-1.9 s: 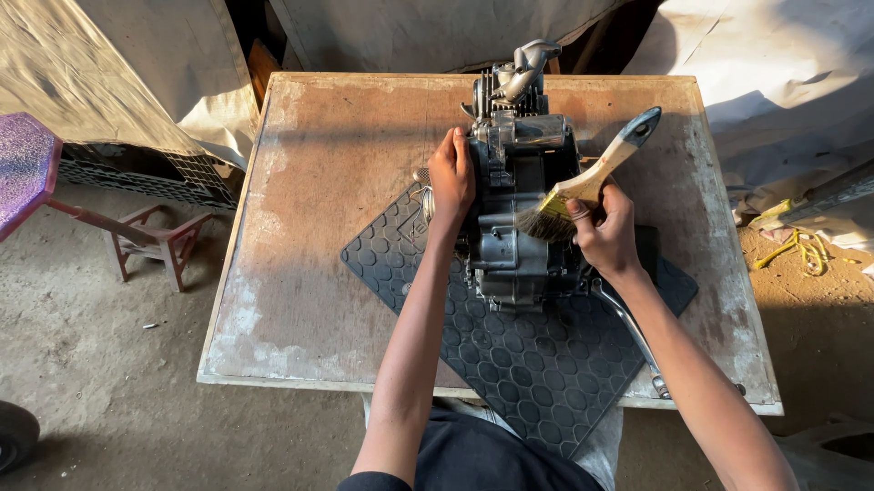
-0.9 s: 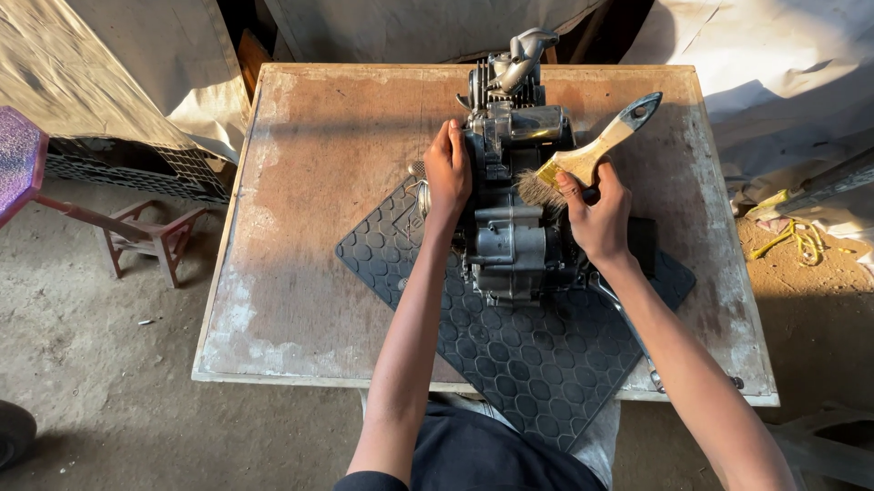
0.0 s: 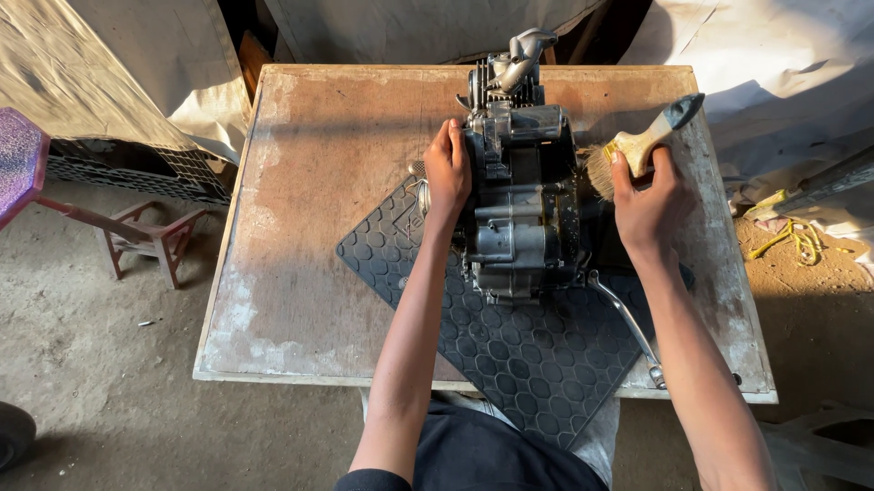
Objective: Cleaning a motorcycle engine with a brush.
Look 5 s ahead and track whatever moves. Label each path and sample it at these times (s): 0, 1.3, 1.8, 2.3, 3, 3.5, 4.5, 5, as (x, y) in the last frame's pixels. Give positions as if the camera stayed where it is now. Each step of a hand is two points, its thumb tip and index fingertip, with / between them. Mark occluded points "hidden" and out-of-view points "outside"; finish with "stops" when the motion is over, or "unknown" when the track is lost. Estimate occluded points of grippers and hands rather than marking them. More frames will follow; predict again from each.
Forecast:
wooden-handled paintbrush: (639, 146) (627, 172) (643, 174) (623, 182) (662, 179) (638, 174) (665, 178) (617, 168)
right hand: (613, 157)/(636, 155) (603, 175)/(619, 165) (619, 171)/(634, 161) (595, 183)/(610, 174) (634, 178)/(651, 170) (613, 172)/(626, 161) (642, 177)/(655, 170) (621, 163)/(609, 152)

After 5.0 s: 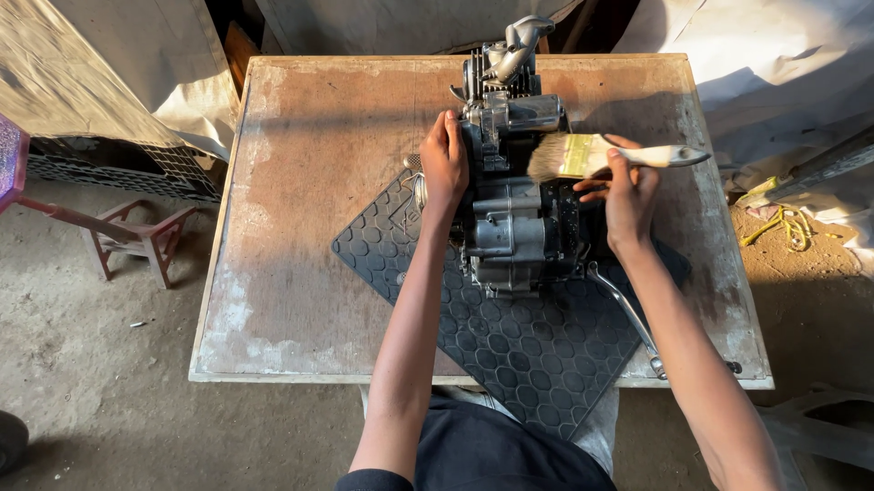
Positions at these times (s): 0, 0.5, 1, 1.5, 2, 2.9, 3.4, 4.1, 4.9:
wooden-handled paintbrush: (612, 155) (631, 150) (693, 147) (614, 156) (640, 151) (661, 149) (632, 148) (635, 153) (651, 151)
right hand: (616, 150)/(604, 139) (637, 144)/(629, 136) (686, 141)/(684, 139) (611, 148)/(605, 144) (642, 143)/(641, 140) (669, 140)/(666, 138) (605, 156)/(619, 135) (606, 158)/(611, 156) (627, 152)/(638, 139)

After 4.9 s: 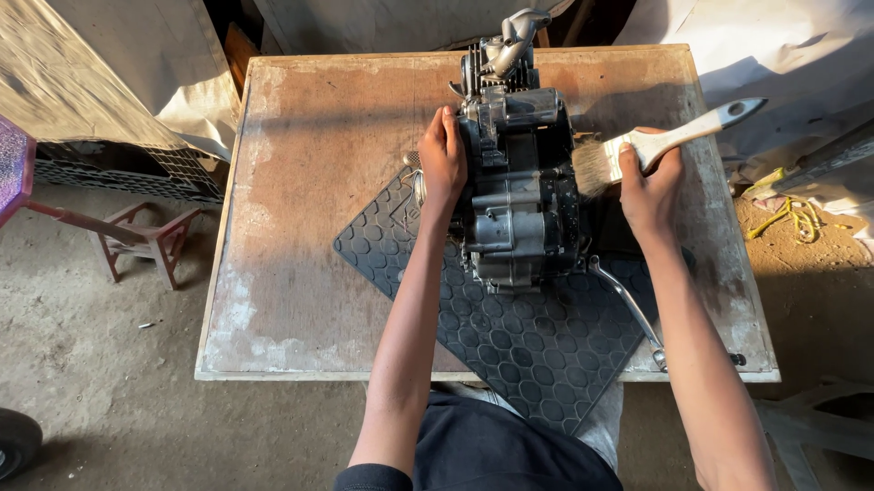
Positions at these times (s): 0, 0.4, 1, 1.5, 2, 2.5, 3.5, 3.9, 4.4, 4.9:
wooden-handled paintbrush: (653, 146) (679, 146) (635, 160) (666, 154) (674, 154) (643, 172) (670, 155) (675, 156) (634, 210) (651, 180)
right hand: (628, 147)/(639, 134) (656, 146)/(680, 139) (602, 169)/(615, 148) (641, 149)/(652, 134) (649, 154)/(663, 136) (612, 175)/(612, 152) (645, 152)/(656, 159) (647, 157)/(666, 157) (629, 233)/(611, 215) (622, 194)/(626, 180)

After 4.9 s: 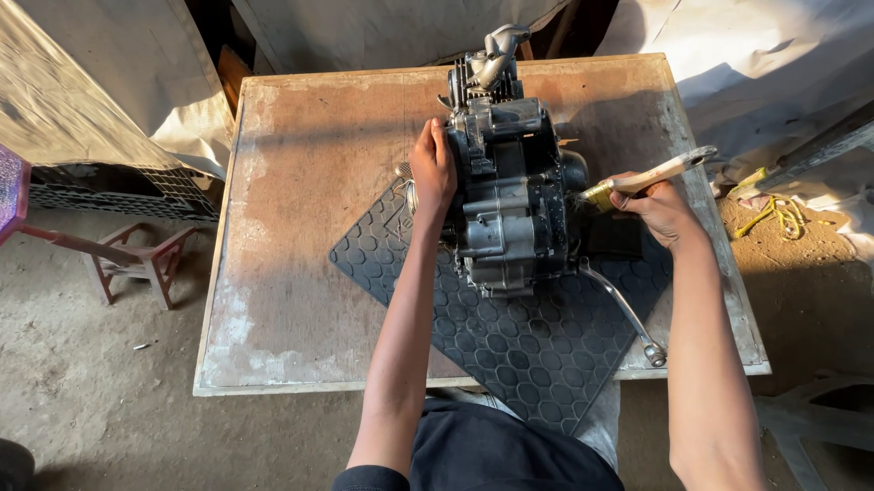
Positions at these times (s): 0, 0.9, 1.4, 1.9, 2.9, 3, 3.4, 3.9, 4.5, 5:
wooden-handled paintbrush: (635, 183) (634, 166) (655, 162) (661, 156) (658, 164) (652, 164) (635, 158) (602, 184) (595, 178) (555, 202)
right hand: (608, 197)/(611, 183) (608, 169)/(618, 165) (635, 160)/(642, 158) (640, 148)/(651, 147) (639, 160)/(649, 166) (633, 157)/(642, 164) (615, 155)/(620, 142) (567, 190)/(565, 177) (571, 173)/(567, 163) (522, 203)/(522, 186)

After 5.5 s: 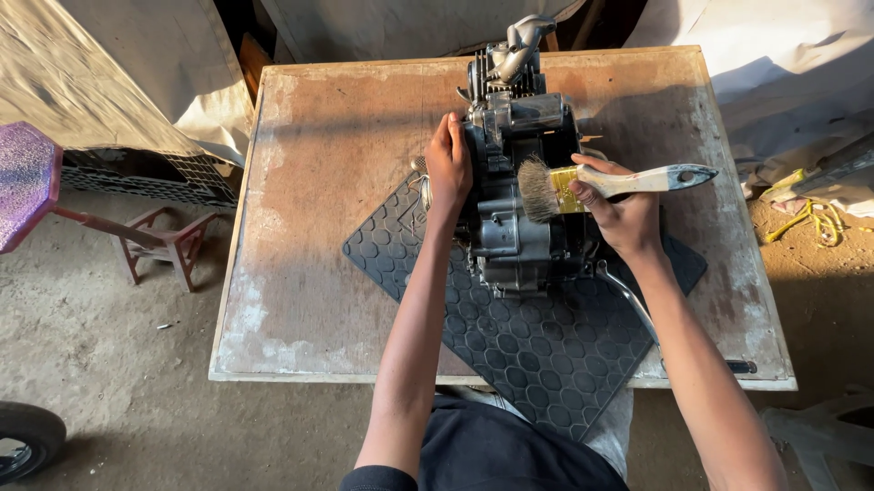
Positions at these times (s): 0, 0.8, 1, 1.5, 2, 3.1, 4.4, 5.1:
wooden-handled paintbrush: (602, 184) (602, 195) (622, 188) (587, 206) (613, 175) (592, 215) (603, 172) (613, 177)
right hand: (562, 189)/(572, 165) (580, 184)/(581, 185) (599, 181)/(598, 179) (562, 215)/(560, 191) (598, 180)/(607, 150) (593, 231)/(599, 231) (598, 171)/(602, 151) (602, 171)/(608, 163)

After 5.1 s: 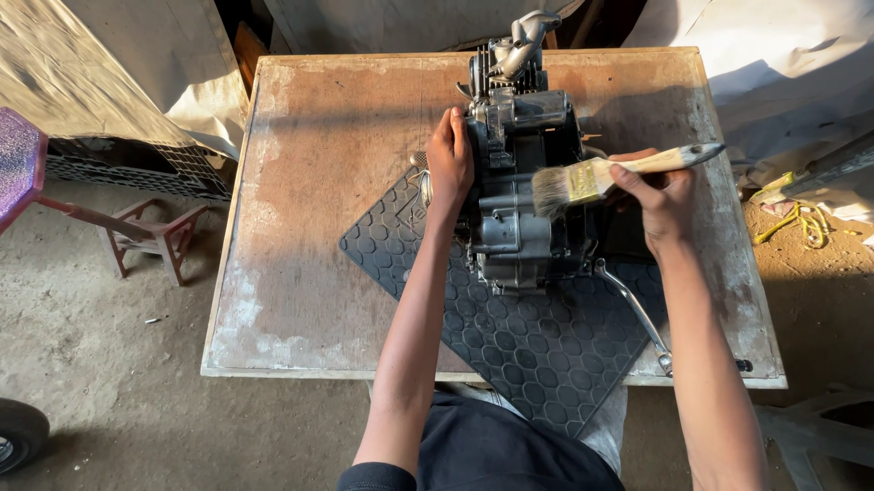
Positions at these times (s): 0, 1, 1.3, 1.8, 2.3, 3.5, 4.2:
wooden-handled paintbrush: (617, 173) (561, 190) (614, 166) (582, 174) (564, 181) (597, 159) (581, 174)
right hand: (607, 166)/(613, 158) (551, 189)/(558, 179) (609, 152)/(612, 165) (584, 164)/(591, 175) (563, 183)/(565, 168) (596, 164)/(601, 152) (575, 177)/(576, 165)

